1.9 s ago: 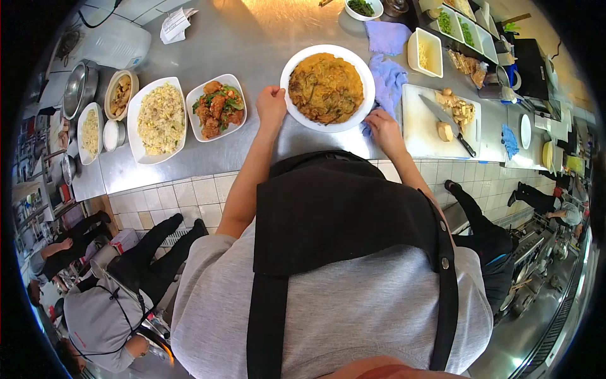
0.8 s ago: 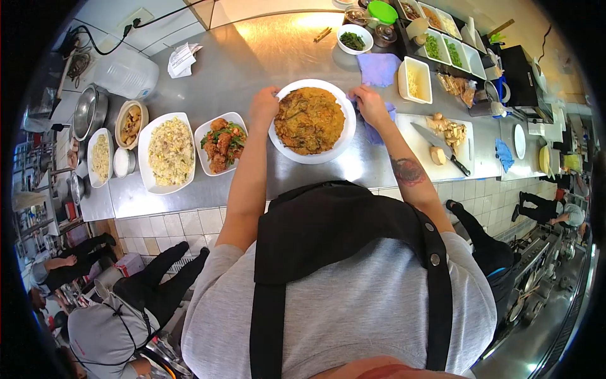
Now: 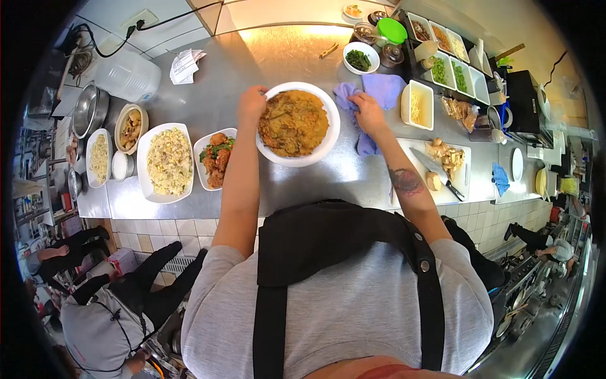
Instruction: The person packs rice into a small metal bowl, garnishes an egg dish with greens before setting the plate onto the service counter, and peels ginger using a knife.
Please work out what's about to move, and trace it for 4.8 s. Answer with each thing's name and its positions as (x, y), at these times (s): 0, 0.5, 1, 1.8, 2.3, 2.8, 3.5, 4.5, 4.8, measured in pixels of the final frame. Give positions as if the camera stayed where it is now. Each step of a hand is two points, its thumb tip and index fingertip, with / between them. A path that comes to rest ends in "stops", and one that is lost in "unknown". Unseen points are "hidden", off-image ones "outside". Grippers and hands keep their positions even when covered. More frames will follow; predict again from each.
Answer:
white plate with egg omelette: (296, 124) (292, 115) (290, 113) (289, 114) (291, 115) (302, 119) (338, 126) stops
crumpled purple cloth: (356, 114) (384, 209) (372, 170) stops
wooden clothespin: (329, 50) (329, 50) (329, 50) (343, 91) (342, 109) (345, 122) (369, 155) (373, 154) (376, 154)
sprig of green garnish: hidden hidden hidden hidden hidden hidden (473, 79) (474, 88) (447, 72)
left hand: (264, 97)/(266, 92) (256, 92)/(254, 85) (308, 171)/(309, 169) (289, 157)/(298, 158) (285, 153)/(292, 154) (294, 156)/(297, 157) (314, 152)/(314, 153) stops
right hand: (360, 111)/(352, 101) (393, 205)/(385, 203) (359, 50)/(356, 41) (356, 86)/(358, 87) (361, 102)/(364, 103) (475, 89)/(475, 89) (479, 81)/(480, 80) (479, 88)/(481, 85) (457, 76)/(459, 72)

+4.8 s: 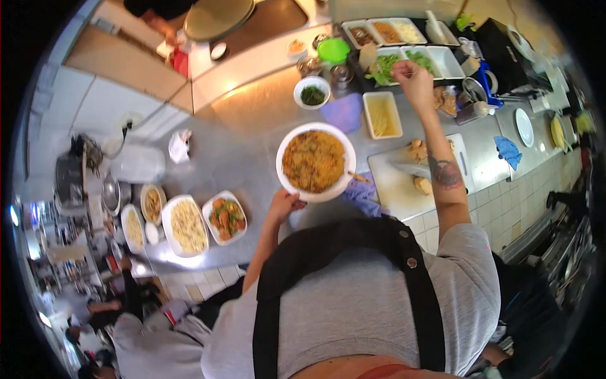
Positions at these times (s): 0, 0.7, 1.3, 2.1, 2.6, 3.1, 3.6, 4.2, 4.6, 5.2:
white plate with egg omelette: (315, 162) (316, 161) (304, 161) (306, 164) (307, 163) (305, 161) (255, 112) (238, 73) (252, 19) (252, 19)
crumpled purple cloth: (363, 194) (363, 194) (363, 194) (363, 194) (363, 194) (363, 194) (352, 185) stops
wooden clothespin: (358, 177) hidden hidden hidden hidden (336, 174) (280, 100) (261, 50) (251, 93) (251, 93)
sprig of green garnish: (383, 72) (317, 154) (303, 156) (293, 158) (299, 165) (308, 164) (257, 110) (239, 70) (254, 16) (254, 16)
small white sauce dish: (296, 47) (296, 47) (296, 47) (296, 47) (296, 47) (296, 47) (296, 47) (296, 47) (296, 47) (279, 48)
left hand: (298, 192)/(302, 193) (297, 190)/(300, 189) (283, 189)/(285, 188) (286, 192)/(288, 189) (286, 191)/(289, 189) (283, 190)/(286, 189) (250, 140)/(250, 138) (234, 89)/(242, 86) (296, 55)/(284, 34) (279, 60)/(281, 41)
right hand: (396, 72)/(397, 65) (341, 192)/(344, 184) (314, 162)/(319, 159) (296, 155)/(295, 153) (310, 171)/(309, 169) (342, 173)/(340, 159) (348, 197)/(344, 189) stops

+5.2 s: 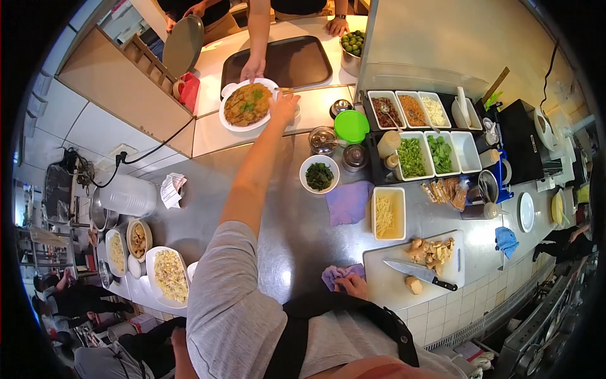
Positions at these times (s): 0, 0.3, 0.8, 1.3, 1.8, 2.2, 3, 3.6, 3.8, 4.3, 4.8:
crumpled purple cloth: (341, 275) (341, 276) (339, 280) (342, 288) stops
wooden clothespin: (285, 90) (285, 90) (285, 90) (285, 90) (285, 90) (285, 90) (285, 90) (285, 90) (285, 90) (285, 90) (262, 188)
small white sauce dish: (294, 107) (300, 93) (309, 72) stops
white paper order ticket: hidden hidden hidden hidden hidden (220, 259) (171, 189) (165, 187) (172, 185) stops
left hand: (291, 121)/(297, 99) (288, 123)/(296, 99) (314, 291)/(303, 275) (284, 331)/(281, 327) (279, 334)/(274, 331) (235, 333)/(212, 324) (169, 196)/(164, 189) (158, 181)/(149, 174) (167, 182)/(160, 174) (158, 271)/(156, 254) (215, 353)/(203, 335)
right hand: (338, 287)/(338, 282) (339, 286)/(339, 283) (336, 288)/(338, 284) (386, 86)/(397, 68) unknown

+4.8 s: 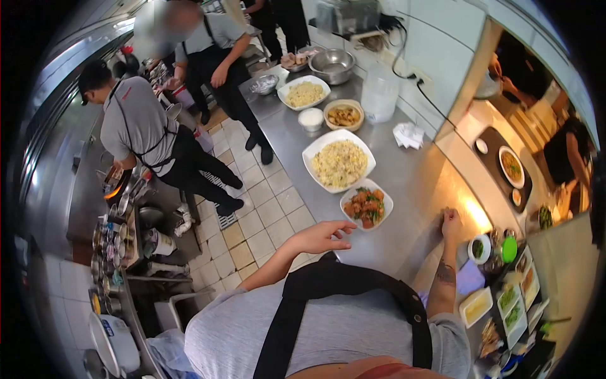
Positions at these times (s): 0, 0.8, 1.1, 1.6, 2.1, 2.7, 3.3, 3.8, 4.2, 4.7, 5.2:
wooden clothespin: (444, 212) (491, 325) (493, 324) hidden hidden hidden hidden hidden hidden hidden hidden
black-handled chef's knife: (442, 353) (442, 353) (442, 353) (442, 353) (442, 353) (442, 353) (442, 353) (443, 360) (459, 369) (462, 371) outside
partly peeled ginger chunk: (432, 359) (432, 359) (432, 359) (432, 359) (432, 359) (432, 359) (432, 359) (432, 359) (434, 357) (445, 374) outside
left hand: (348, 247)/(355, 226) (388, 319)/(407, 305) (383, 316)/(398, 300) (378, 313)/(392, 297) (347, 313)/(360, 298) (334, 325)/(346, 313) (347, 352)/(364, 344) (407, 378)/(417, 364) (438, 365)/(439, 352) (451, 374)/(457, 369) outside
right hand: (447, 214)/(448, 210) (487, 326)/(489, 327) (492, 327)/(490, 327) (481, 330)/(481, 330) (415, 306)/(416, 304) (403, 314)/(412, 307) outside outside/(442, 376) outside outside outside

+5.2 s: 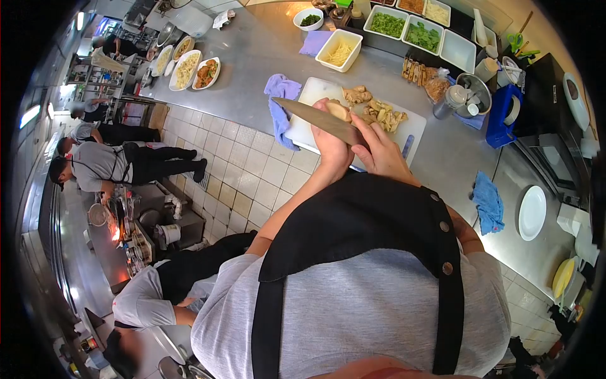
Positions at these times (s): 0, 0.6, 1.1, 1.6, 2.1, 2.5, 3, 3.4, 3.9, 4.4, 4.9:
black-handled chef's knife: (324, 121) (323, 115) (322, 125) (324, 120) (321, 124) (358, 100) (330, 114) (351, 85) (325, 120) (333, 102) (317, 130)
partly peeled ginger chunk: (338, 113) (347, 111) (351, 116) (352, 121) (355, 133) (354, 139) (346, 133) (353, 131) (350, 133) (349, 131) (347, 123)
left hand: (316, 104)/(331, 101) (340, 107)/(339, 99) (335, 107)/(347, 103) (337, 108)/(352, 107) (340, 118)/(353, 117) (341, 118)/(358, 118) (335, 114)/(351, 113) (338, 114)/(353, 115) (338, 113)/(348, 113) (338, 115)/(347, 112) (334, 115)/(340, 118)
right hand: (353, 150)/(356, 115) (352, 145)/(362, 119) (350, 151)/(361, 115) (353, 149)/(364, 115) (353, 152)/(361, 124) (373, 126)/(368, 131) (361, 140)/(365, 118) (373, 123)/(374, 115) (358, 145)/(360, 117) (364, 136)/(364, 123) (352, 153)/(356, 119)

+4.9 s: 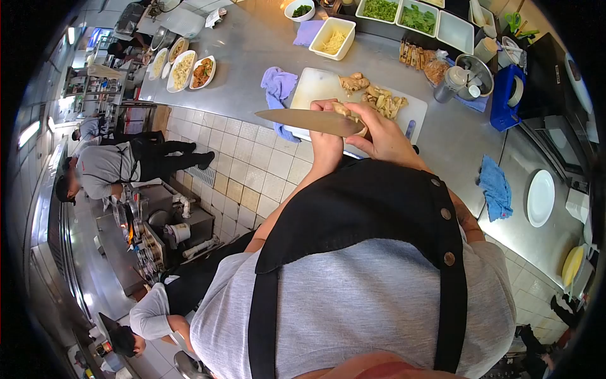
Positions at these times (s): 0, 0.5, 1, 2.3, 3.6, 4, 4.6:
black-handled chef's knife: (314, 120) (339, 82) (316, 118) (312, 121) (321, 103) (308, 128) (304, 128)
partly peeled ginger chunk: (343, 112) (342, 117) (342, 115) (330, 111) (327, 118) (325, 112) (324, 111)
left hand: (327, 104)/(335, 107) (324, 104)/(339, 99) (331, 110)/(340, 105) (316, 106)/(315, 107) (309, 98)/(322, 96) (301, 103)/(320, 99) (300, 106)/(306, 101)
right hand: (348, 142)/(350, 107) (362, 116)/(366, 106) (350, 136)/(353, 111) (345, 143)/(345, 109) (349, 132)/(355, 115) (340, 148)/(343, 114) (338, 150)/(342, 107)

